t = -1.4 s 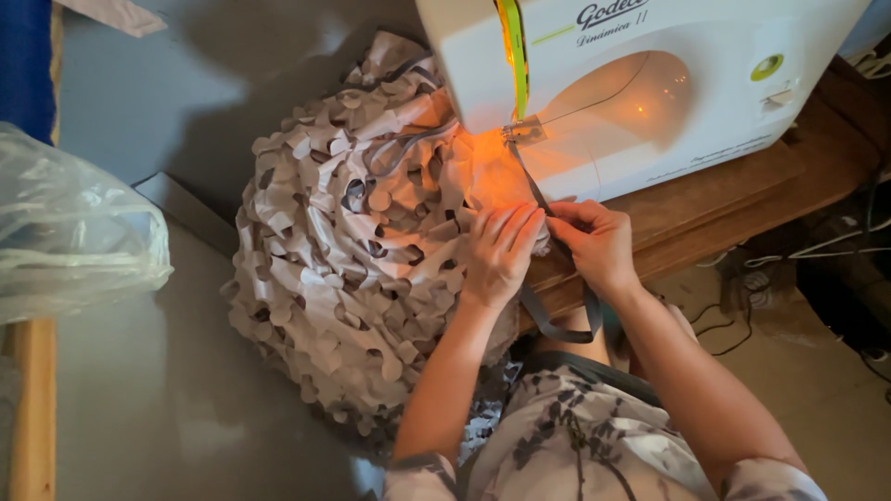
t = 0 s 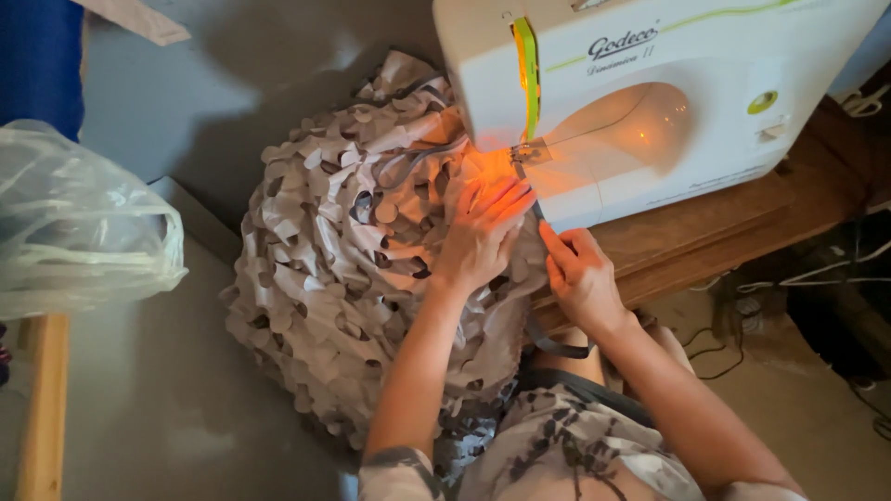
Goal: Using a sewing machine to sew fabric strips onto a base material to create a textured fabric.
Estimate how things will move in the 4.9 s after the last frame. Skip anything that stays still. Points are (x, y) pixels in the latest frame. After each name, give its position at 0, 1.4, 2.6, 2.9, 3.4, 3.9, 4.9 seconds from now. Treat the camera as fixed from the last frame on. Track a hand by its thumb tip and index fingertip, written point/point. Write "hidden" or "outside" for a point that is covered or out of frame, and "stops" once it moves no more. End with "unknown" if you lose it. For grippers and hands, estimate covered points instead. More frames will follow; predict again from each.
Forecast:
beige fabric with petal cutouts: (379, 264) (371, 260) (369, 267) (350, 273) (353, 281) (353, 280) (353, 268)
dark gray fabric strip: (548, 244) (550, 228) (541, 219) (537, 216) (533, 216) (530, 214) (529, 208)
left hand: (521, 218)/(533, 197) (536, 228)/(530, 191) outside/(461, 457) (500, 283)/(458, 240) (501, 233)/(461, 197) (513, 229)/(501, 201) (517, 219)/(494, 184)
right hand: (557, 250)/(544, 230) (560, 246)/(546, 217) (549, 238)/(534, 210) (549, 238)/(531, 205) (537, 229)/(525, 196) (527, 221)/(519, 191) (519, 215)/(515, 180)

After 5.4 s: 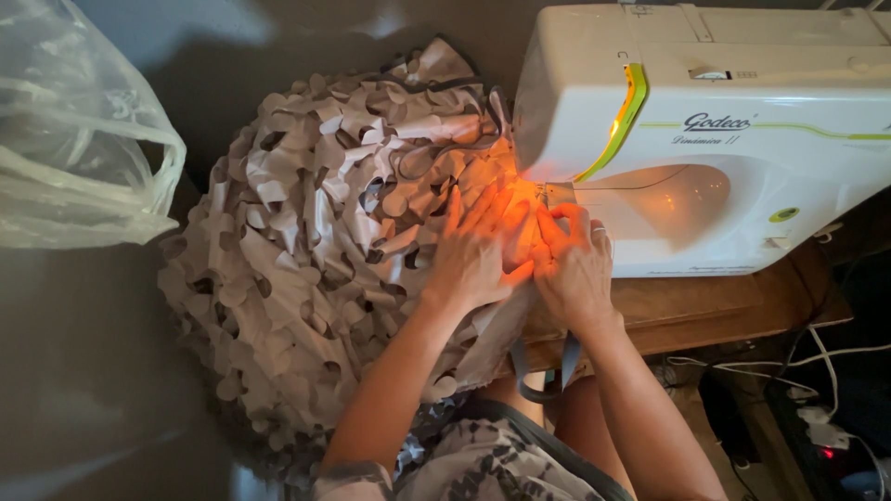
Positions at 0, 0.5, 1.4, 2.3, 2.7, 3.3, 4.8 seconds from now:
beige fabric with petal cutouts: (344, 253) (340, 256) (340, 257) (358, 260) (373, 283) (387, 282) (363, 264)
dark gray fabric strip: (546, 244) (542, 244) (547, 246) (557, 291) (555, 290) (552, 296) (550, 269)
left hand: (535, 266)/(528, 209) (523, 262)/(527, 206) (538, 255)/(524, 192) (493, 324)/(482, 331) (529, 341)/(511, 334) (571, 362)/(575, 358) (544, 258)/(555, 230)
right hand: (537, 246)/(539, 209) (535, 236)/(536, 205) (549, 234)/(548, 208) (555, 280)/(561, 271) (556, 282)/(559, 278) (554, 287)/(555, 277) (556, 298)/(551, 277)

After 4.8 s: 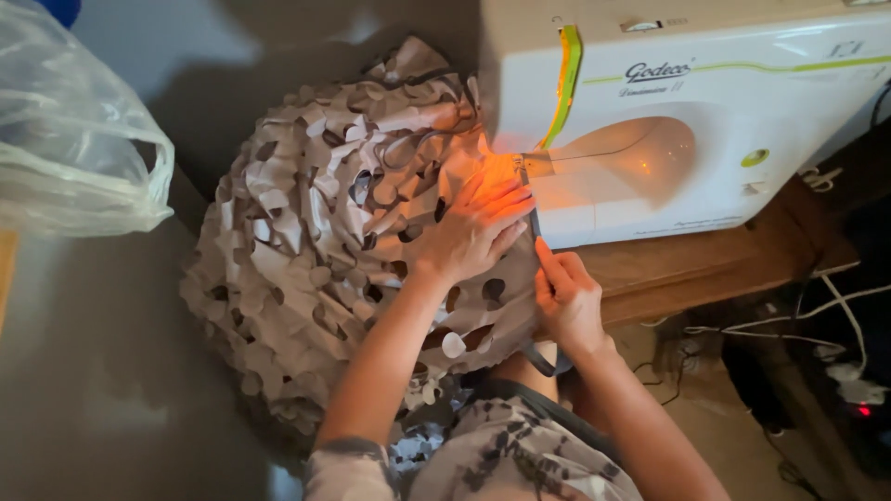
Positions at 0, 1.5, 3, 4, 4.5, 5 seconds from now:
left hand: (527, 226)/(535, 200) (530, 231)/(528, 194) (517, 227)/(509, 212) (515, 216)/(507, 178) (519, 213)/(508, 165) (528, 222)/(505, 144)
right hand: (546, 267)/(538, 246) (540, 254)/(532, 231) (524, 250)/(525, 214) (521, 227)/(528, 204) (524, 231)/(528, 203) (530, 231)/(522, 202)

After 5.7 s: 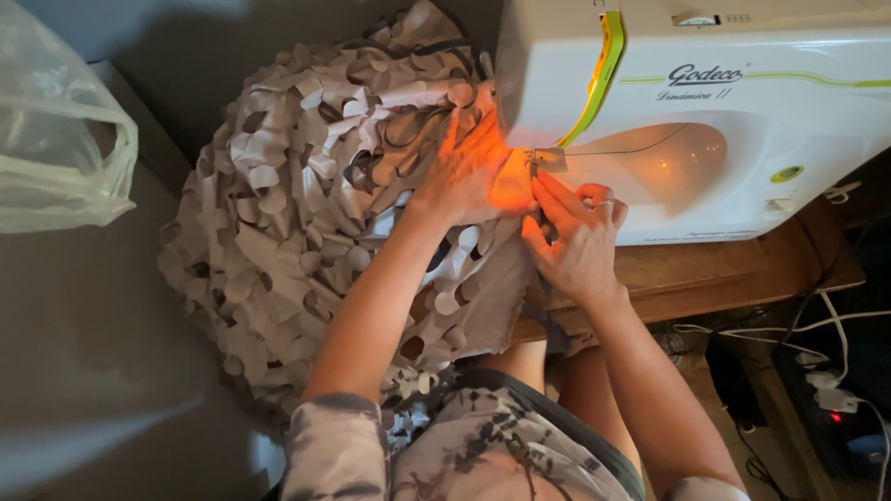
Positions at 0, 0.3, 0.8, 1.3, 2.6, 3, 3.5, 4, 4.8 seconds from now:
beige fabric with petal cutouts: (345, 223) (344, 222) (345, 224) (344, 222) (348, 235) (357, 255) (357, 246) stops
dark gray fabric strip: (540, 220) (539, 219) (540, 216) (543, 208) (543, 232) (545, 236) (544, 242) (542, 237) (540, 222)
left hand: (528, 159)/(522, 135) (529, 170)/(522, 137) (521, 157)/(513, 136) (528, 182)/(506, 139) (491, 283)/(488, 287) (529, 290)/(526, 289) (546, 300)/(537, 313) (546, 317)/(539, 325) (519, 223)/(542, 201)
right hand: (530, 211)/(534, 182) (529, 211)/(533, 181) (528, 208)/(536, 180) (545, 209)/(548, 203) (542, 245)/(551, 229) (541, 249)/(545, 235) (538, 247)/(541, 234) (539, 250)/(548, 231) (549, 253)/(544, 225)

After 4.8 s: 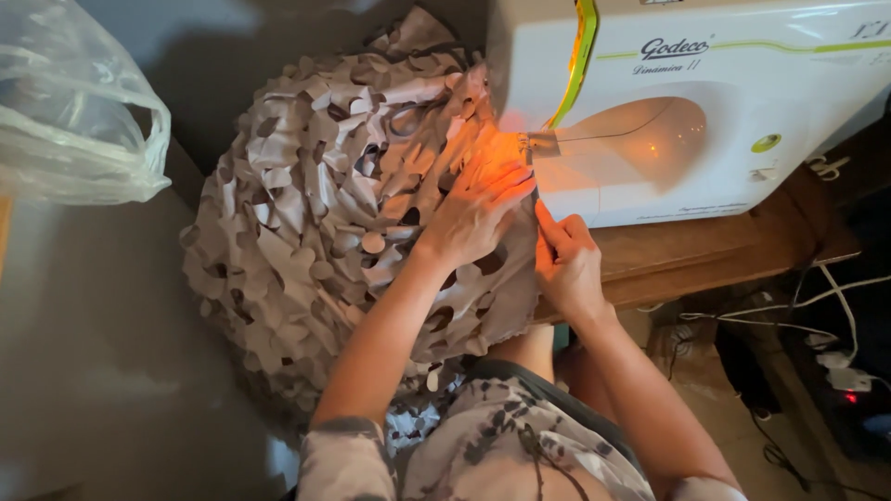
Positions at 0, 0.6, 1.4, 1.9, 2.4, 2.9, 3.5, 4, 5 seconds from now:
beige fabric with petal cutouts: (362, 234) (361, 230) (360, 226) (359, 226) (359, 224) (359, 222) (358, 221) stops
dark gray fabric strip: (537, 206) (533, 197) (532, 184) (530, 180) (530, 175) (529, 172) (532, 172) (531, 167) (529, 163)
left hand: (517, 205)/(538, 183) (522, 202)/(533, 178) (514, 189)/(508, 142) (521, 178)/(503, 120) (528, 182)/(507, 121) (529, 202)/(508, 141) (528, 193)/(503, 142) (527, 197)/(506, 131) (532, 188)/(508, 122)
right hand: (548, 235)/(541, 208) (543, 233)/(533, 196) (512, 218)/(534, 183) (506, 222)/(532, 180) (513, 208)/(532, 170) (522, 204)/(530, 170) (534, 202)/(532, 179) (533, 195)/(528, 166) (532, 185)/(525, 163)

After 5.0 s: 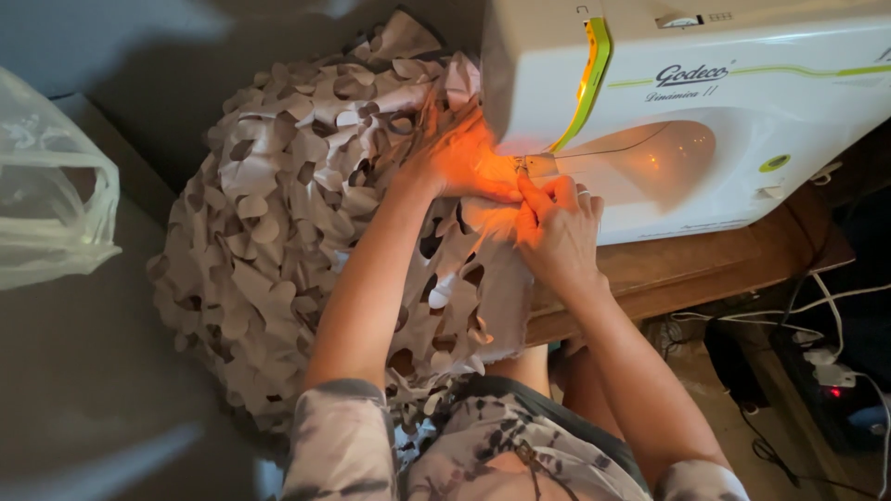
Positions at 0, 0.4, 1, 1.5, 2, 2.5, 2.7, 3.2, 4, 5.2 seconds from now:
beige fabric with petal cutouts: (341, 242) (341, 250) (347, 263) (363, 276) (361, 279) (357, 269) (353, 269) (352, 264) stops
dark gray fabric strip: (523, 181) (536, 225) (543, 249) (543, 255) (540, 248) (539, 238) (536, 235) (536, 229) stops
left hand: (529, 212)/(500, 136) (509, 197)/(488, 143) (506, 290)/(497, 283) (545, 304)/(546, 307) (532, 290)/(542, 285) (502, 224)/(539, 201) (516, 230)/(538, 203) (530, 227)/(522, 210) (539, 250)/(539, 211) (534, 252)/(538, 207)
right hand: (527, 204)/(519, 181) (535, 246)/(550, 231) (544, 260)/(544, 257) (541, 262)/(537, 256) (538, 266)/(544, 248) (546, 272)/(541, 247) (542, 272)/(536, 252) stops

